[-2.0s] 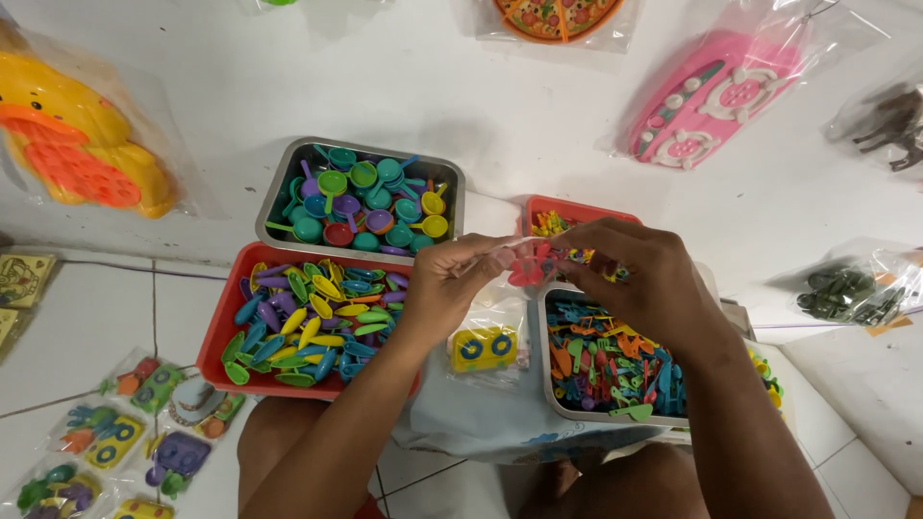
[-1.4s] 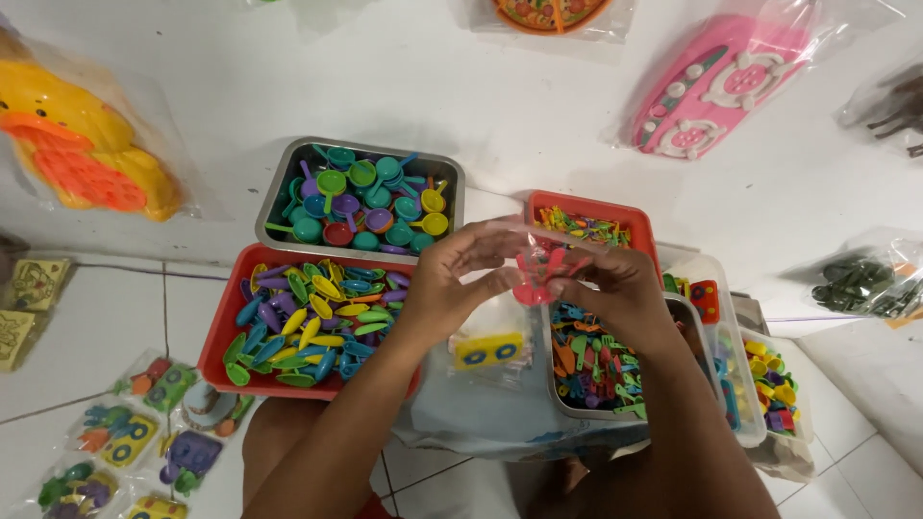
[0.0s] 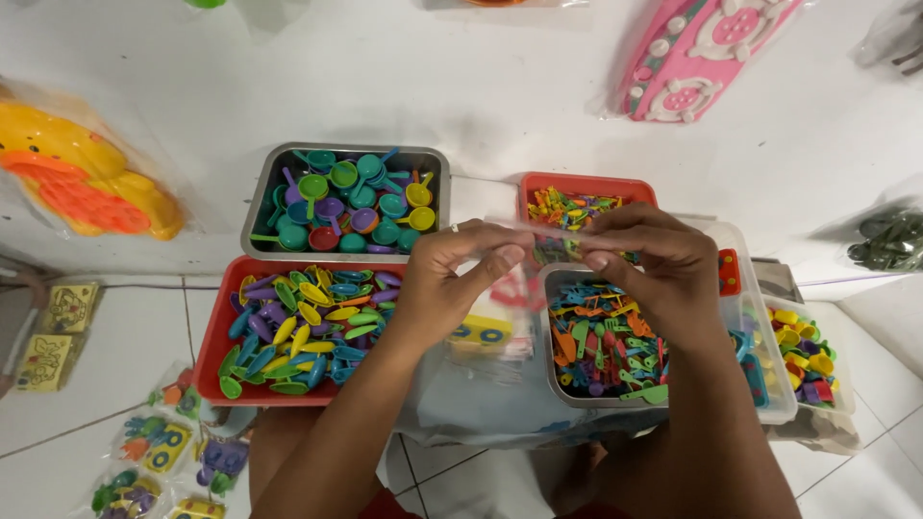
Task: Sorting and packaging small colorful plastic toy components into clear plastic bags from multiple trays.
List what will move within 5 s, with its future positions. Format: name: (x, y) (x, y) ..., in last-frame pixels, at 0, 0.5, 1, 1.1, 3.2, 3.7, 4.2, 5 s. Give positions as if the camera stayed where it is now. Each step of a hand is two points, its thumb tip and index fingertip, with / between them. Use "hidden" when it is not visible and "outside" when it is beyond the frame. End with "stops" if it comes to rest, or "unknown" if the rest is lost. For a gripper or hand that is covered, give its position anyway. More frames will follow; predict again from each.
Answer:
clear plastic bag with yellow toy stove: (502, 293) (527, 270) (555, 266) (558, 274) (359, 311) (562, 287) (507, 331) (507, 324)
red toy utensils: (519, 294) (507, 315) (534, 327) (531, 327) (345, 306) (541, 325) (489, 386) (492, 366)
yellow toy pot: hidden hidden hidden hidden hidden (779, 310) (619, 294) (560, 296)
left hand: (516, 256)/(530, 240) (534, 301)/(521, 204) (534, 335)/(537, 294) (537, 321)/(542, 295) (321, 221)/(331, 233) (560, 283)/(579, 248) (519, 325)/(536, 305) (515, 320)/(526, 291)
right hand: (589, 257)/(589, 241) (527, 300)/(520, 290) (572, 280)/(569, 270) (555, 287)/(555, 276) (794, 352)/(812, 348) (784, 324)/(796, 280) (625, 297)/(655, 261) (576, 327)/(592, 287)

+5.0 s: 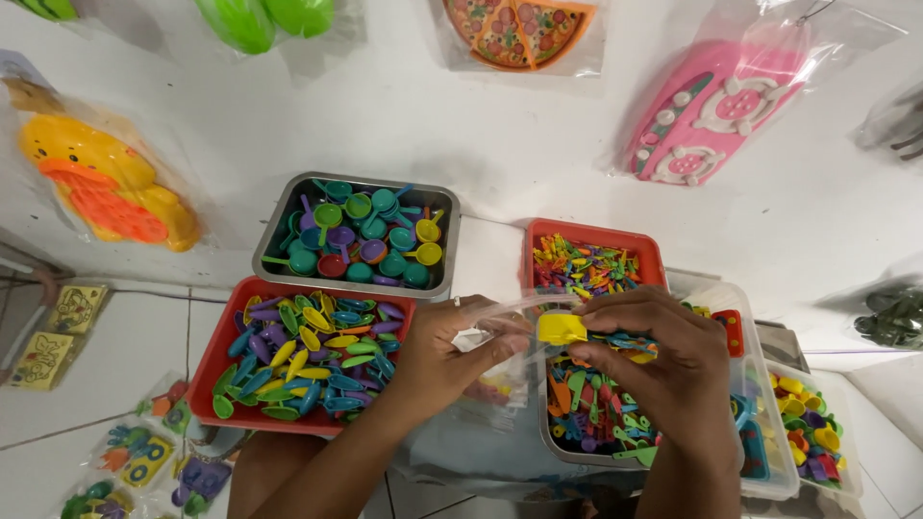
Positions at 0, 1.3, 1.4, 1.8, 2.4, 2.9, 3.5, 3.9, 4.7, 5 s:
clear plastic bag with yellow toy stove: (508, 350) (498, 327) (498, 327) (501, 324) (555, 284) (549, 308) (557, 324) (550, 327) (519, 315) (545, 354)
red toy utensils: (490, 389) (483, 362) (482, 362) (486, 356) (532, 343) (528, 357) (523, 365) hidden hidden hidden
yellow toy pot: (560, 329) (521, 309) (509, 325) (476, 342) (550, 313) (561, 335) (550, 352) (540, 350) (502, 355) hidden
left hand: (516, 347)/(528, 320) (510, 313)/(520, 292) (512, 310)/(520, 286) (507, 310)/(515, 289) (522, 322)/(514, 306) (523, 336)/(516, 317) (511, 357)/(529, 328) (525, 370)/(532, 325) (512, 330)/(523, 315) (519, 378)/(532, 372)
right hand: (573, 359)/(590, 322) (542, 318)/(548, 290) (544, 310)/(545, 290) (496, 343)/(495, 338) (547, 359)/(556, 298) (555, 340)/(549, 304) (619, 301)/(612, 285) (557, 338)/(559, 329) (672, 275)/(603, 287) (557, 235)/(540, 239)

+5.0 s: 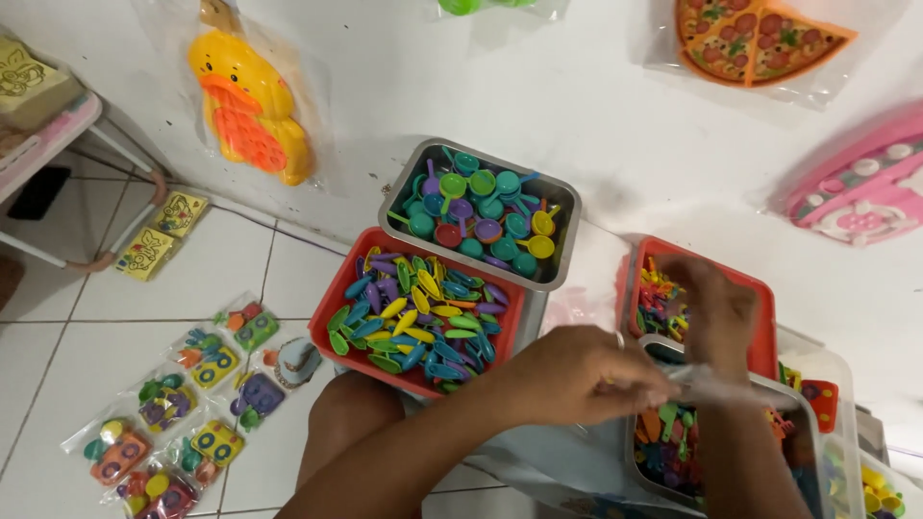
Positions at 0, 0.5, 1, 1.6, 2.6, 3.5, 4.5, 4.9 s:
clear plastic bag with yellow toy stove: (685, 386) (616, 414) (624, 424) (623, 341) (658, 351) (662, 359) (624, 326) (628, 321)
red toy utensils: hidden hidden hidden (594, 381) (627, 383) (635, 397) (602, 362) (604, 360)
yellow toy pot: hidden hidden hidden (623, 389) (653, 380) (659, 389) (626, 350) (642, 354)
teal toy pan: hidden hidden (515, 194) outside (734, 334) (676, 345) (595, 341) (597, 347)
left hand: (649, 403)/(664, 400) (575, 436)/(584, 436) (581, 423)/(594, 422) (634, 311)/(643, 295) (664, 340)/(673, 326) (673, 363)/(682, 334) (643, 300)/(648, 288) (661, 327)/(671, 277)
right hand: (694, 264)/(667, 262) (525, 219)/(499, 203) (530, 201)/(522, 180) outside (774, 370)/(791, 351) (709, 357)/(705, 326) (659, 326)/(665, 309) (615, 343)/(616, 337)

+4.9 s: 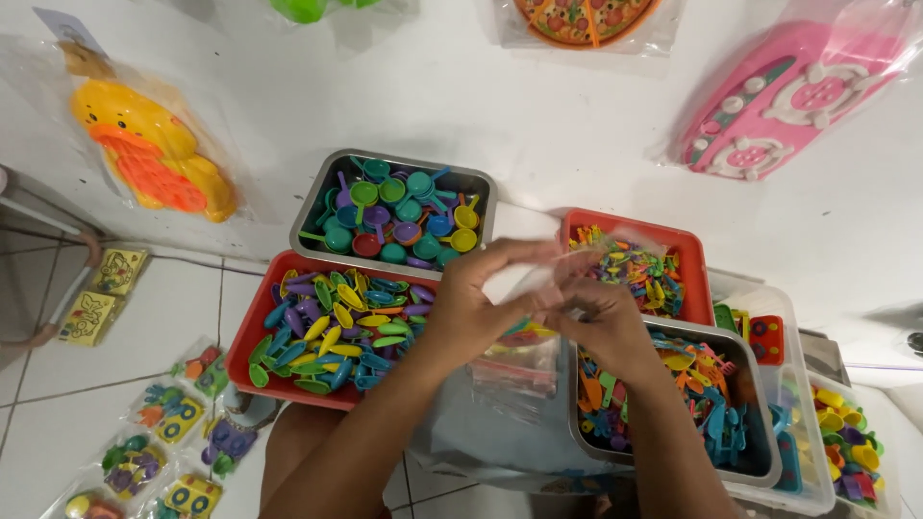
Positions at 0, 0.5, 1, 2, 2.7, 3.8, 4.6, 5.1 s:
clear plastic bag with yellow toy stove: (541, 296) (587, 293) (612, 300) (596, 265) (549, 266) (532, 283) (552, 302) (553, 308)
red toy utensils: (525, 337) (550, 341) (575, 336) (560, 331) (539, 315) (515, 332) (524, 355) hidden
yellow toy pot: (557, 325) (578, 326) (598, 327) (592, 303) (564, 292) (542, 307) (551, 338) (554, 337)
teal toy pan: (516, 326) (571, 305) (583, 294) (551, 289) (525, 287) (517, 315) (518, 342) (520, 342)
small red toy piece: hidden hidden hidden hidden hidden hidden (687, 275) (591, 328)
left hand: (557, 295)/(559, 245) (548, 320)/(558, 276) (562, 350)/(565, 278) (544, 338)/(550, 294) (542, 310)/(544, 282) (545, 292)/(519, 304) (571, 262)/(582, 244) (572, 275)/(575, 254)
right hand: (543, 319)/(543, 312) (571, 314)/(590, 273) (569, 284)/(596, 297) (603, 283)/(603, 274) (661, 260)/(670, 260) (605, 251)/(602, 249) (711, 281)/(714, 255) (610, 333)/(604, 324)

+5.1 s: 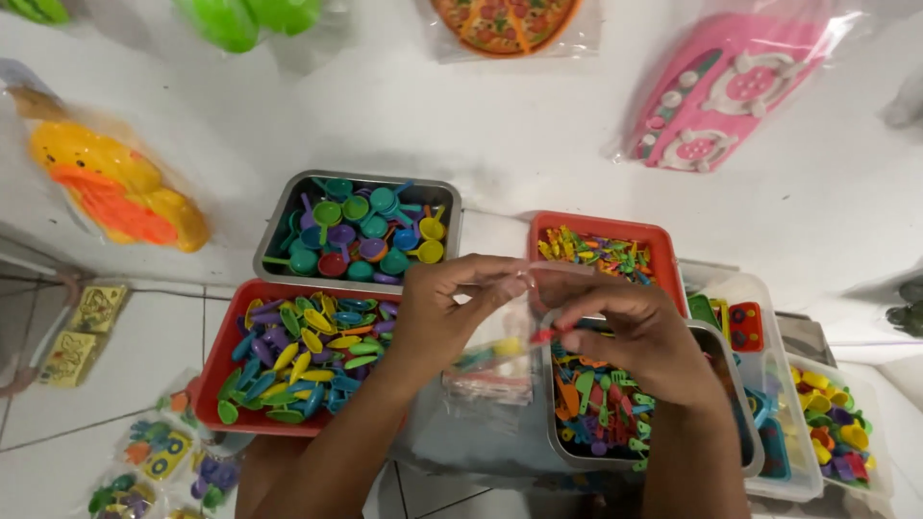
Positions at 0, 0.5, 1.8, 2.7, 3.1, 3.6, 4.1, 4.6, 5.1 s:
clear plastic bag with yellow toy stove: (505, 320) (513, 318) (514, 321) (508, 305) (527, 298) (571, 284) stops
red toy utensils: hidden hidden hidden hidden (506, 345) (547, 342) (542, 342) (550, 341) (536, 338)
yellow toy pot: (508, 349) (517, 350) (512, 342) (506, 324) (534, 331) hidden hidden hidden hidden
teal toy pan: (475, 358) (489, 342) hidden hidden (497, 305) (550, 284) (550, 291) (565, 280) (564, 284)
small red toy piece: (545, 336) (565, 297) (551, 301) hidden hidden (535, 290) (532, 288) (548, 294) (539, 284)
left hand: (520, 285)/(523, 263) (520, 295)/(533, 282) (535, 312)/(543, 288) (518, 284)/(529, 266) (526, 328)/(522, 225) (537, 324)/(536, 297) (534, 317)/(530, 290) (542, 322)/(533, 293) (531, 303)/(523, 289)
right hand: (564, 340)/(557, 331) (577, 309)/(583, 290) (567, 309)/(571, 282) (541, 298)/(549, 271) (538, 301)/(538, 288) (554, 306)/(565, 282) (564, 297)/(554, 273) (565, 313)/(569, 289) (555, 301)/(564, 286)

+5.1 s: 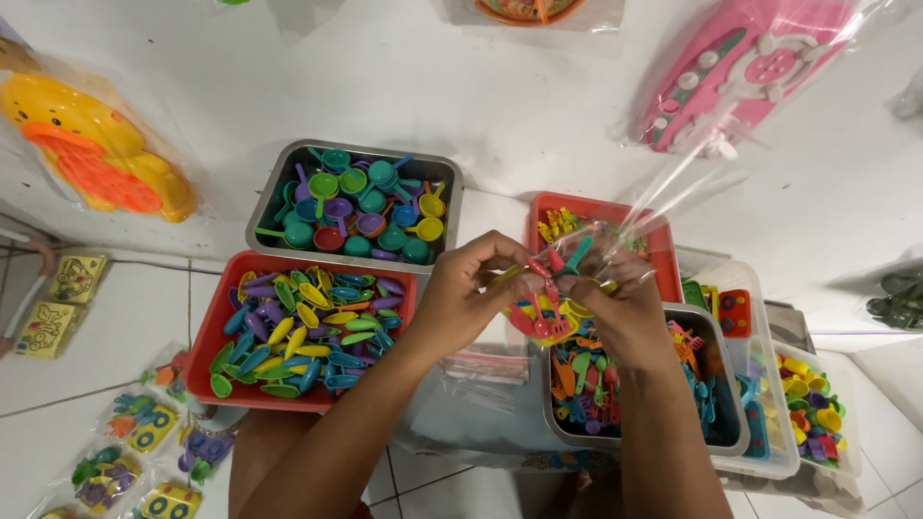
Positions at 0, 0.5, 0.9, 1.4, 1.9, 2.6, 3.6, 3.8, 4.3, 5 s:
clear plastic bag with yellow toy stove: (577, 262) (575, 268) (573, 270) (579, 273) (575, 276) (542, 290) (410, 244) (317, 216) (277, 222) (483, 279)
red toy utensils: (541, 321) (542, 327) (535, 326) (541, 332) (530, 342) (515, 337) (406, 280) (318, 260) (272, 269) (466, 334)
yellow toy pot: hidden hidden hidden (578, 309) (567, 313) (545, 312) (434, 242) (331, 220) (284, 229) (499, 307)
teal toy pan: (571, 267) (573, 278) (566, 270) (564, 296) (543, 287) (522, 299) (407, 219) (298, 195) (258, 210) (484, 281)
small red toy piece: (545, 265) (544, 264) (541, 264) (547, 279) (521, 286) hidden hidden hidden hidden hidden
small blue toy piece: hidden hidden hidden hidden hidden hidden hidden hidden (371, 346) (632, 281)
left hand: (538, 285)/(529, 271) (539, 296)/(533, 275) (539, 288)/(538, 270) (534, 320)/(539, 280) (536, 309)/(539, 295) (526, 329)/(529, 296) (410, 249)/(414, 222) (305, 227)/(298, 204) (259, 230)/(256, 213) (480, 299)/(485, 275)
right hand: (560, 284)/(570, 269) (546, 267)/(562, 258) (555, 281)/(563, 269) (563, 282)/(565, 272) (564, 276)/(560, 266) (583, 264)/(558, 266) (544, 305)/(534, 274) (457, 352)/(448, 330) (386, 362)/(368, 329) (622, 302)/(623, 264)

